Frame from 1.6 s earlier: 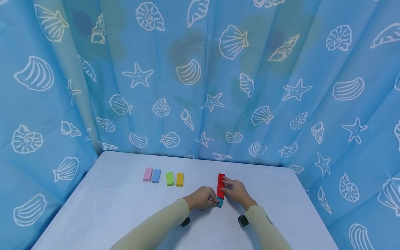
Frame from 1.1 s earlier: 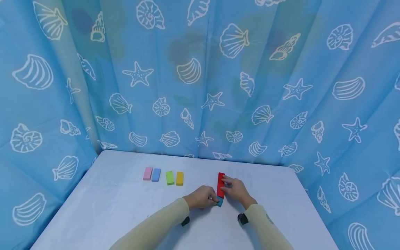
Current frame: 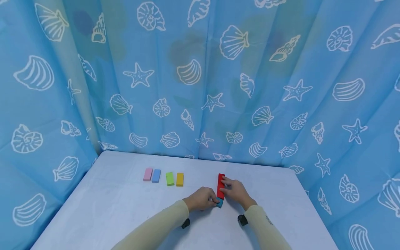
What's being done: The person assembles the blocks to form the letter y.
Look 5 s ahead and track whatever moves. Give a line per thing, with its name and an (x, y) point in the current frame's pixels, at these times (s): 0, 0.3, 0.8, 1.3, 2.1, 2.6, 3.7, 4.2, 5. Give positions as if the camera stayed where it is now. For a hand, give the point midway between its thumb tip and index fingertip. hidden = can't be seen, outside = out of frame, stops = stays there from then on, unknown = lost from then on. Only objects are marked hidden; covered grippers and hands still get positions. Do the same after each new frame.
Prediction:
left hand: (220, 201) (220, 201) (220, 201) (220, 200) (212, 196) (208, 196) (189, 192) (184, 189) (181, 182)

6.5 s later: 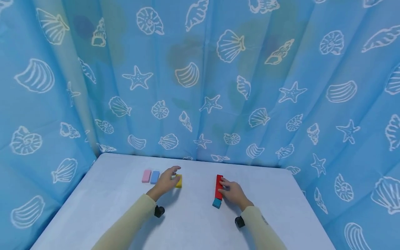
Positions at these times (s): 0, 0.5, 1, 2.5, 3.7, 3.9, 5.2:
yellow rectangular block: (179, 181) (178, 181) (179, 180) (186, 186) (191, 189) (194, 192) (202, 195)
left hand: (185, 171) (186, 174) (187, 174) (190, 181) (194, 185) (196, 187) (204, 191)

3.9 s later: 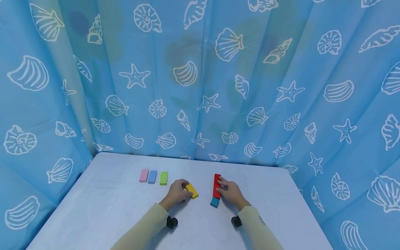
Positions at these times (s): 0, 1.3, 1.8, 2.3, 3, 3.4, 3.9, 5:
yellow rectangular block: (192, 191) (200, 195) (203, 195) stops
left hand: (194, 186) (202, 190) (206, 189) (207, 189) (207, 189) (207, 190) (207, 189) (191, 181)

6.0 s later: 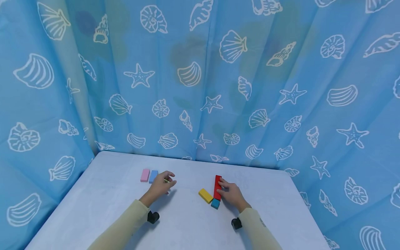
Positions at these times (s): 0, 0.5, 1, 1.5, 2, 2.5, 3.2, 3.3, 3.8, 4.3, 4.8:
lime green rectangular block: (166, 181) (166, 181) (166, 181) (165, 177) (166, 178) (170, 179) (176, 179) (176, 180) (177, 180) (178, 181) (180, 182)
left hand: (179, 177) (175, 175) (173, 178) (171, 176) (171, 172) (176, 175) (181, 174) (181, 174) (181, 176) stops

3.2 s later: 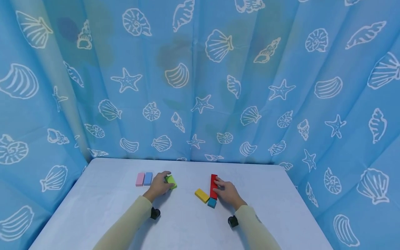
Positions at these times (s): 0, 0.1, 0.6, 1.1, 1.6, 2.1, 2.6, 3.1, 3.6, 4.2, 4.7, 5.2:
lime green rectangular block: (171, 181) (171, 182) (172, 182) (173, 183) (175, 184) (176, 184) (176, 184) (176, 184) (179, 185) (181, 185) (184, 184) (185, 184)
left hand: (176, 176) (176, 175) (176, 178) (176, 178) (179, 179) (179, 180) (179, 180) (180, 180) (182, 180) (185, 181) stops

